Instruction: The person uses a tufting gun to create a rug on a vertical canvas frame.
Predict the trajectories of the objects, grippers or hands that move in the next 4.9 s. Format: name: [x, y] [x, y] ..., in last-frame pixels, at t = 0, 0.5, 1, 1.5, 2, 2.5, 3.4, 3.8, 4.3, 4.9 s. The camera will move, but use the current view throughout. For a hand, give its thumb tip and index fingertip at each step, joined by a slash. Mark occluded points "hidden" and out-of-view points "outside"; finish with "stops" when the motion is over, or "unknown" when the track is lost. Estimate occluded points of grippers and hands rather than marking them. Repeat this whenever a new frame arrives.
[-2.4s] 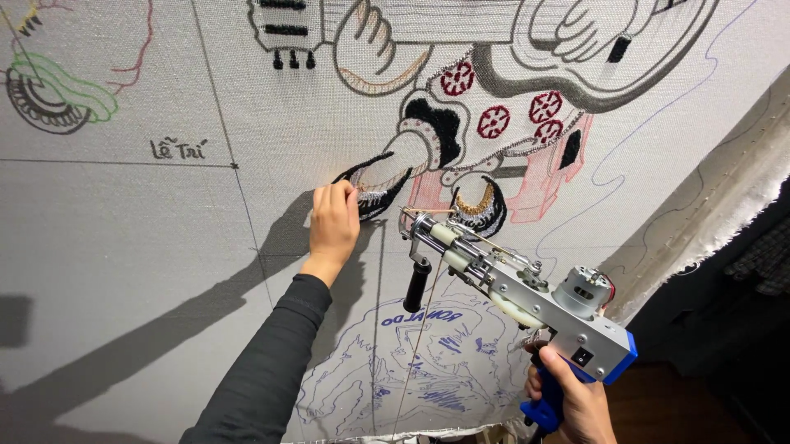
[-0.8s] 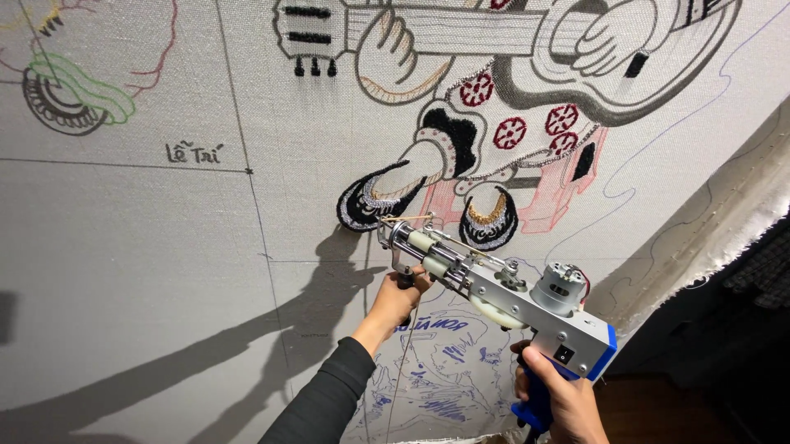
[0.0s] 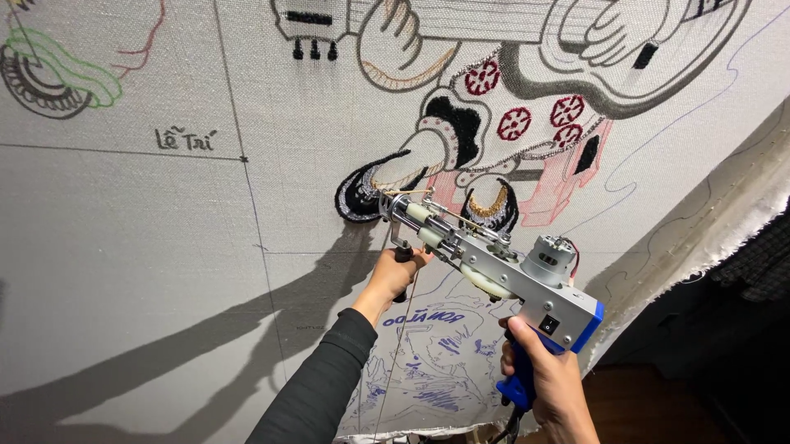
silver and blue tufting gun: [500, 271] [493, 269] [513, 270] [510, 274] [503, 268] [496, 270] [443, 274] [447, 277] [447, 275] [454, 270]
left hand: [430, 255]/[428, 263] [426, 252]/[421, 253] [434, 260]/[433, 255] [434, 254]/[422, 265] [431, 252]/[421, 264] [426, 253]/[422, 259] [392, 239]/[378, 246] [391, 242]/[383, 239] [390, 237]/[385, 233] [393, 235]/[389, 232]
right hand: [514, 321]/[507, 326] [501, 318]/[504, 323] [546, 322]/[517, 335] [526, 329]/[517, 332] [521, 323]/[518, 327] [509, 327]/[513, 326] [435, 331]/[438, 329] [434, 333]/[434, 330] [436, 331]/[436, 331] [441, 328]/[441, 323]

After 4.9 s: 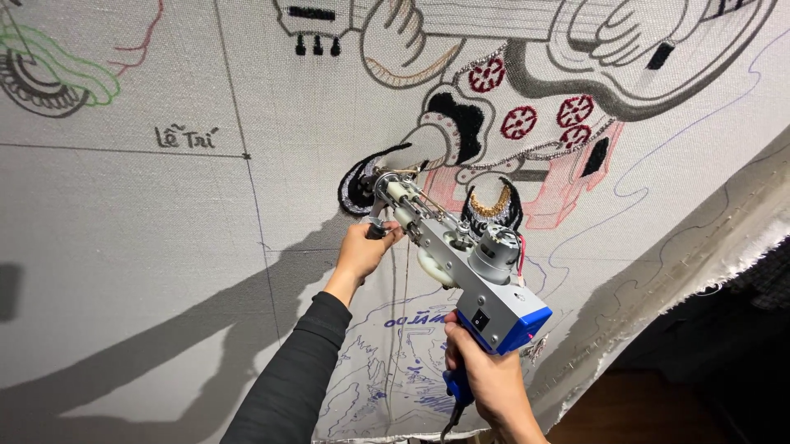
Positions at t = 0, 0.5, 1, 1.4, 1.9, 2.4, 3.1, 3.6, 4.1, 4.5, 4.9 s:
silver and blue tufting gun: [462, 269] [487, 275] [513, 291] [503, 287] [488, 274] [459, 272] [468, 270] [514, 286] [552, 286] [557, 291] [555, 294]
left hand: [400, 233]/[396, 230] [424, 254]/[418, 248] [440, 263]/[441, 267] [435, 273]/[431, 277] [433, 257]/[428, 260] [410, 239]/[408, 235] [411, 234]/[408, 228] [439, 259]/[437, 257] [402, 207]/[399, 205] [385, 189]/[381, 190] [391, 195]/[379, 193]
right hand: [448, 327]/[449, 323] [488, 348]/[479, 328] [519, 368]/[508, 341] [512, 362]/[500, 343] [496, 347]/[487, 326] [458, 336]/[456, 317] [463, 329]/[458, 321] [531, 367]/[516, 338] [558, 376]/[533, 339] [562, 380]/[538, 344] [561, 381]/[537, 343]

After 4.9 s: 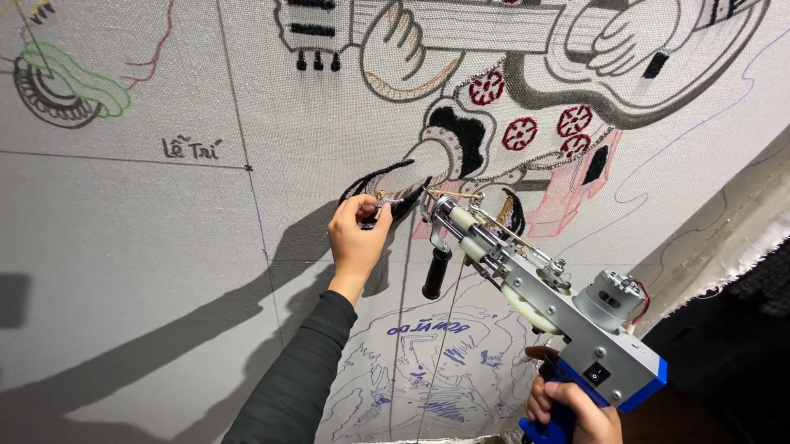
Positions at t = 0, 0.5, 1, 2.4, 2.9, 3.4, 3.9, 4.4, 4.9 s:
left hand: [386, 205]/[374, 203] [384, 221]/[377, 222] [394, 225]/[387, 226] [369, 200]/[367, 200] [369, 197]/[367, 195] [386, 191]/[379, 192] [384, 206]/[371, 201] [374, 210]/[368, 207] [389, 206]/[378, 205]

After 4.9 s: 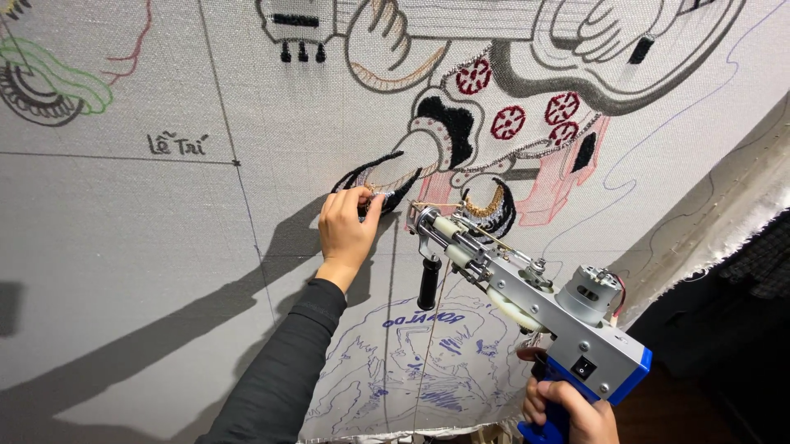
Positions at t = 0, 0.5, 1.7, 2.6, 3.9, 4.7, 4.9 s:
silver and blue tufting gun: [531, 301] [534, 300] [506, 286] [485, 274] [463, 284] [508, 294] [505, 292]
left hand: [380, 198]/[368, 198] [382, 217]/[363, 208] [430, 262]/[432, 260] [427, 256]/[425, 260] [417, 256]/[415, 245] [447, 276]/[440, 278] [445, 278]/[440, 276]
right hand: [546, 387]/[526, 357] [549, 381]/[533, 366] [523, 366]/[505, 340] [503, 354]/[491, 330] [469, 358]/[465, 335] [527, 385]/[508, 348] [522, 380]/[502, 346]

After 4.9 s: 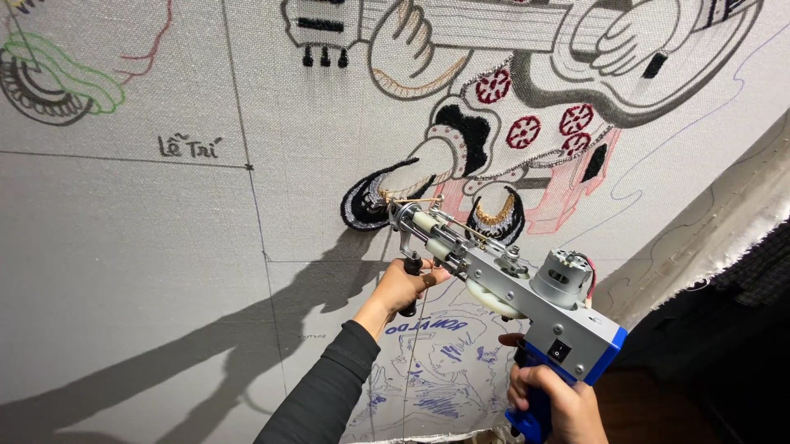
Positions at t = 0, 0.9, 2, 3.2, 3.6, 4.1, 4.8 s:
silver and blue tufting gun: [506, 287] [466, 272] [464, 271] [537, 300] [524, 301] [516, 300] [506, 286]
left hand: [447, 275]/[441, 273] [414, 250]/[408, 244] [410, 248]/[400, 238] [378, 194]/[373, 197] [387, 224]/[373, 223] [381, 211]/[375, 214] [438, 268]/[427, 254]
right hand: [525, 372]/[504, 340] [472, 343]/[464, 320] [467, 343]/[458, 322] [557, 386]/[531, 350] [545, 385]/[522, 350] [540, 382]/[521, 350] [527, 368]/[506, 338]

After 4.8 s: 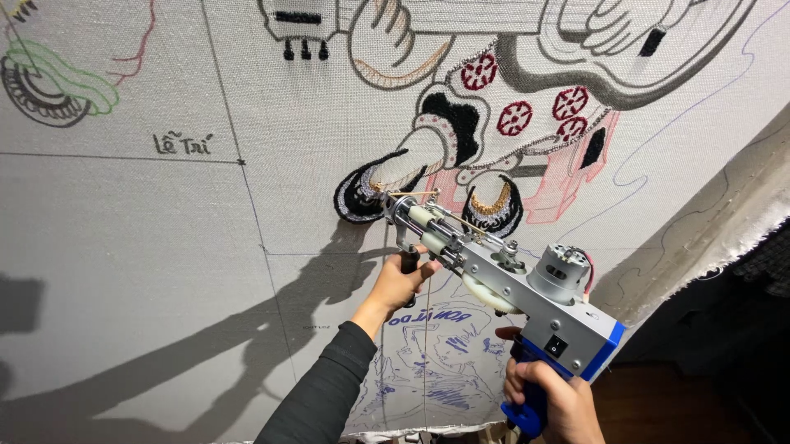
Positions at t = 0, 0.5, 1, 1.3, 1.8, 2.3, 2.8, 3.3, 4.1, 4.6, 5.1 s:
silver and blue tufting gun: [505, 284] [498, 279] [492, 275] [466, 274] [446, 275] [451, 273] [518, 289] [505, 281] [479, 267] [461, 273] [465, 269]
left hand: [437, 265]/[429, 251] [430, 260]/[427, 256] [430, 260]/[426, 258] [414, 249]/[410, 251] [396, 241]/[390, 238] [398, 241]/[394, 235] [441, 259]/[441, 262] [441, 271]/[439, 273] [428, 252]/[431, 254] [408, 246]/[403, 242] [408, 243]/[407, 239]
right hand: [522, 367]/[504, 336] [516, 361]/[498, 331] [505, 354]/[489, 328] [474, 346]/[472, 324] [442, 342]/[437, 332] [449, 343]/[444, 332] [535, 379]/[513, 343] [523, 369]/[505, 339] [488, 345]/[480, 323] [460, 342]/[454, 329] [462, 338]/[455, 326]

